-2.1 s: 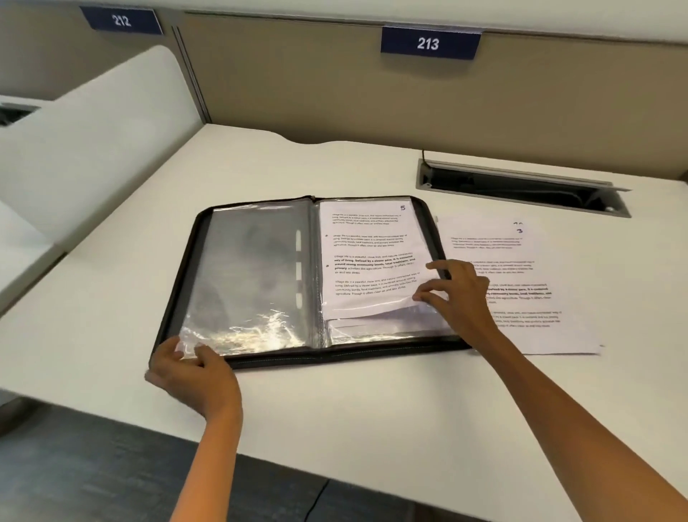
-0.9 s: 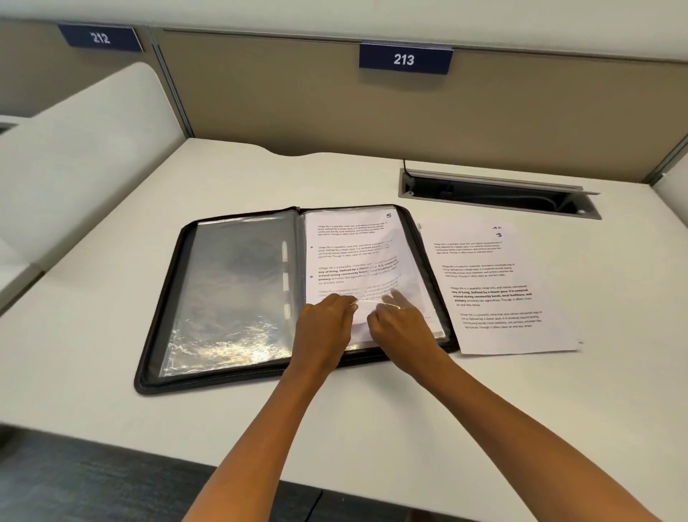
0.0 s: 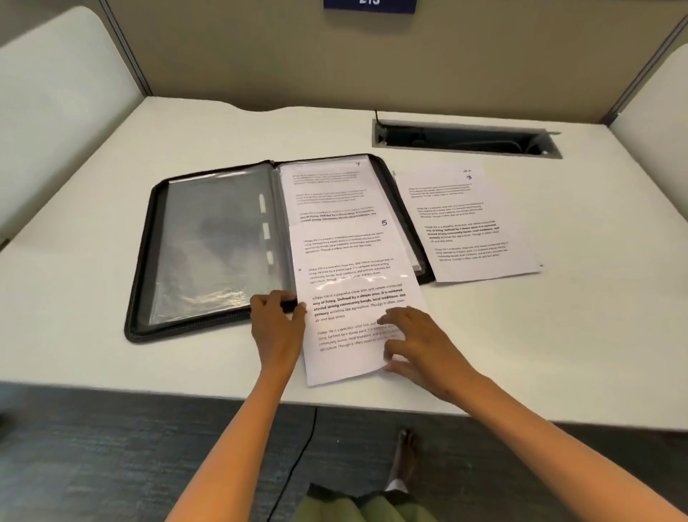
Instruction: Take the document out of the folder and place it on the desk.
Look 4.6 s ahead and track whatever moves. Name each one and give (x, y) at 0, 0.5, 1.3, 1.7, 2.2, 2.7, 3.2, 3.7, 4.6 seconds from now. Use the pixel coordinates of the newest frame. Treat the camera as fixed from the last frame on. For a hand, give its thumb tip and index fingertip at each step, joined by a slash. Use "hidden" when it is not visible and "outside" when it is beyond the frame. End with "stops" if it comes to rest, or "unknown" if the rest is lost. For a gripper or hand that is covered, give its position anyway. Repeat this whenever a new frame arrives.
printed sheet numbered 5: (353, 288) (357, 302) (403, 355) (456, 323) (475, 219) (462, 219) stops
printed sheet numbered 7: (333, 194) (333, 194) (333, 194) (333, 194) (333, 194) (333, 194) (333, 194) (339, 209) (340, 203)
clear plastic sleeve: (342, 221) (342, 221) (342, 221) (342, 221) (342, 221) (351, 219) (302, 211) (218, 237) (217, 243)
clear plastic sleeve: hidden hidden hidden hidden hidden hidden (354, 209) (343, 215) (342, 198)
left hand: (302, 304)/(294, 298) (303, 327)/(306, 321) (358, 404)/(358, 398) (399, 369)/(399, 363) (406, 246)/(409, 243) (395, 248)/(393, 246) (283, 238)/(288, 237) (195, 278)/(203, 278) (339, 234)/(345, 232)
right hand: (382, 372)/(394, 363) (418, 305)/(423, 295) (453, 343)/(459, 337) (506, 320)/(512, 315) (522, 224)/(527, 222) (498, 213)/(504, 215) (440, 218)/(443, 206) (375, 260)/(377, 258) (359, 238)/(354, 231)

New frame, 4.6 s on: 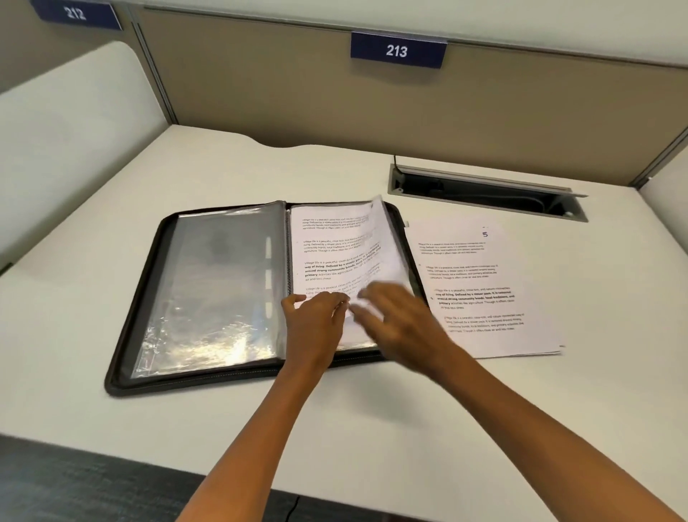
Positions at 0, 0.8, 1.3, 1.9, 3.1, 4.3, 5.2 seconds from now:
printed sheet numbered 7: (346, 264) (346, 265) (355, 314) (357, 343) (449, 428) (477, 278) (472, 279)
left hand: (342, 299)/(349, 296) (351, 306)/(354, 300) (310, 345)/(309, 332) (294, 398)/(303, 393) (381, 461)/(382, 447) (434, 275)/(433, 270) (397, 288)/(393, 281)
right hand: (363, 308)/(357, 300) (371, 331)/(364, 325) (406, 377)/(392, 387) (407, 372)/(433, 358) (542, 477)/(550, 466) (531, 291)/(538, 287) (509, 285)/(519, 275)

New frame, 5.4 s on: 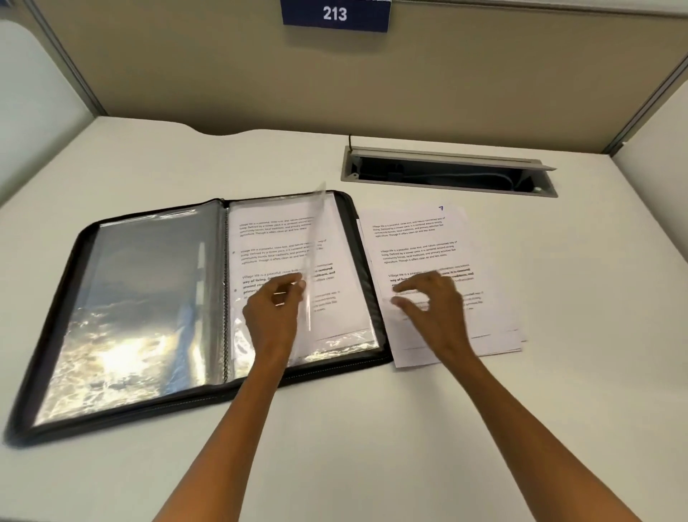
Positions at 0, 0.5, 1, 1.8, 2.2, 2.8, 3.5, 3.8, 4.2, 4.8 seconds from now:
printed sheet numbered 4: (290, 267) (290, 267) (285, 278) (272, 267) (279, 277) (277, 289) (287, 295) (289, 290) (284, 287) (277, 290)
clear plastic sleeve: (277, 280) (204, 285) (146, 307) (137, 311) stops
clear plastic sleeve: hidden (290, 284) (285, 282) (273, 266) (276, 271) (274, 277) (286, 286) (287, 281) (282, 278) (274, 282)
left hand: (301, 280)/(299, 274) (167, 315)/(172, 313) (50, 388)/(46, 368) (266, 342)/(271, 322) (260, 332)/(267, 321) (258, 340)/(263, 320) (255, 374)/(259, 356) (288, 363)/(283, 330) (274, 341)/(274, 339) (261, 364)/(263, 359)
right hand: (392, 299)/(395, 291) (333, 342)/(336, 331) (319, 314)/(323, 317) (307, 317)/(308, 310) (319, 374)/(302, 332) (319, 351)/(315, 361) (362, 390)/(343, 356) (357, 351)/(349, 350) (321, 351)/(303, 347) (282, 332)/(298, 343)

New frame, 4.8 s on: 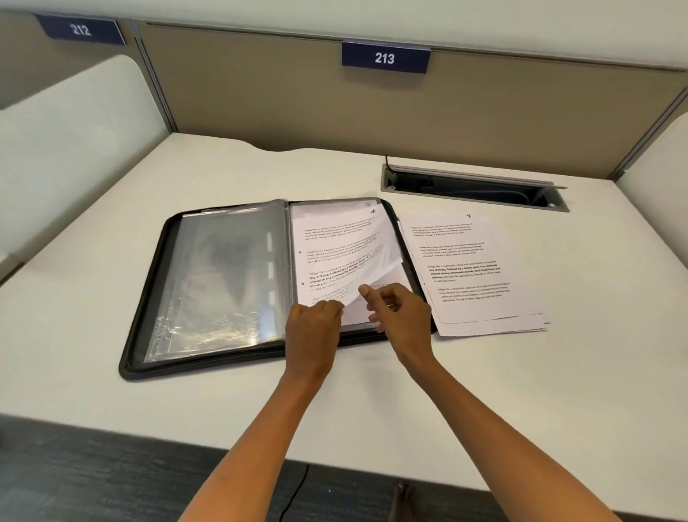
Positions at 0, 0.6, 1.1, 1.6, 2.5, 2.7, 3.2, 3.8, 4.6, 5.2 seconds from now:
printed sheet numbered 4: (344, 264) (347, 269) (349, 275) (352, 279) (368, 336) (379, 361) (422, 402) (482, 318) (470, 270) (467, 270)
left hand: (334, 319)/(339, 313) (329, 325)/(340, 316) (348, 326)/(350, 321) (349, 326)/(354, 329) (331, 358)/(333, 348) (326, 369)/(325, 358) (364, 384)/(364, 378) (428, 295)/(424, 286) (410, 264)/(395, 248) (368, 270)/(363, 269)
right hand: (363, 284)/(370, 298) (404, 271)/(401, 286) (405, 279)/(413, 293) (411, 263)/(413, 290) (442, 369)/(445, 359) (463, 393)/(465, 382) (532, 426)/(530, 413) (579, 356)/(573, 353) (529, 302)/(536, 296) (513, 290)/(526, 279)

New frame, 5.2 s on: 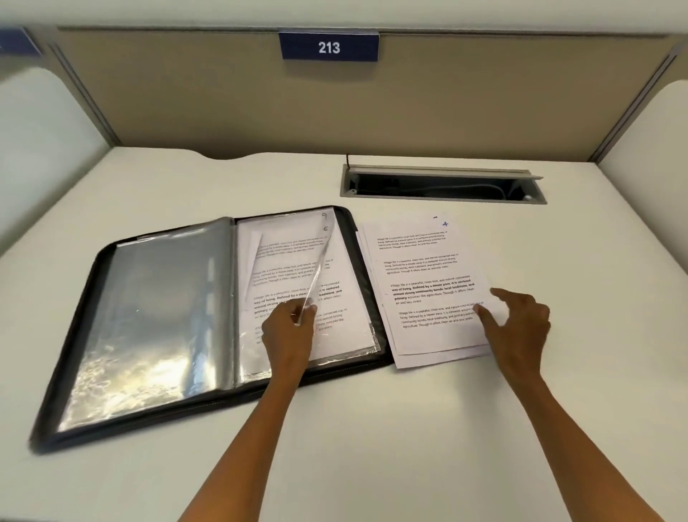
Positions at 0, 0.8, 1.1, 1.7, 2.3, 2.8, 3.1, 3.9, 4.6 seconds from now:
printed sheet numbered 6: (296, 288) (296, 288) (291, 294) (279, 285) (286, 295) (289, 311) (302, 360) (322, 451) outside
clear plastic sleeve: (285, 293) (172, 315) (164, 317) stops
clear plastic sleeve: hidden (291, 292) (290, 292) (280, 275) (291, 277) (296, 286) stops
left hand: (310, 302)/(307, 299) (118, 349)/(120, 346) (94, 361)/(62, 350) (263, 333)/(269, 326) (271, 340)/(276, 328) (264, 349)/(268, 336) (249, 380)/(251, 368) (251, 447)/(248, 410) outside/(263, 424)
right hand: (478, 309)/(492, 294) (316, 349)/(319, 340) (319, 331)/(317, 335) (290, 337)/(282, 334) (339, 356)/(331, 370) (336, 357)/(325, 369) (356, 423)/(344, 419) (371, 442)/(378, 425) (424, 467)/(420, 415)

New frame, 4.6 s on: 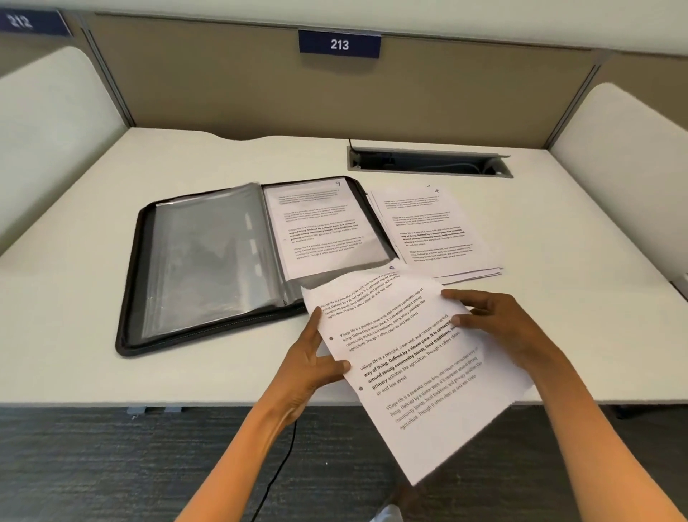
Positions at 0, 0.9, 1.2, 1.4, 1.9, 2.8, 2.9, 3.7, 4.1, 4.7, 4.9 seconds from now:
printed sheet numbered 6: (409, 361) (440, 223) (440, 225) stops
clear plastic sleeve: (325, 234) (325, 234) (325, 234) (325, 234) (325, 234) (325, 234) (328, 236) (219, 240) (215, 252) stops
clear plastic sleeve: hidden hidden hidden hidden hidden hidden hidden (327, 232) (325, 230) (323, 218) (323, 219)
left hand: (354, 374)/(327, 309) (397, 235)/(376, 194) (406, 227)/(387, 202) (405, 229)/(385, 204) (403, 230)/(382, 196) (373, 253)/(338, 228) (362, 261)/(339, 245) (218, 267)/(221, 262) (205, 313)/(187, 311) (334, 269)/(328, 248) (327, 254)/(330, 250)
right hand: (451, 323)/(444, 293) (470, 218)/(467, 202) (468, 221)/(465, 211) (456, 221)/(462, 210) (429, 230)/(430, 207) (415, 218)/(415, 199) (398, 227)/(401, 202) (357, 275)/(360, 265) (355, 250)/(357, 256) (346, 242)/(351, 246) (350, 242)/(347, 232)

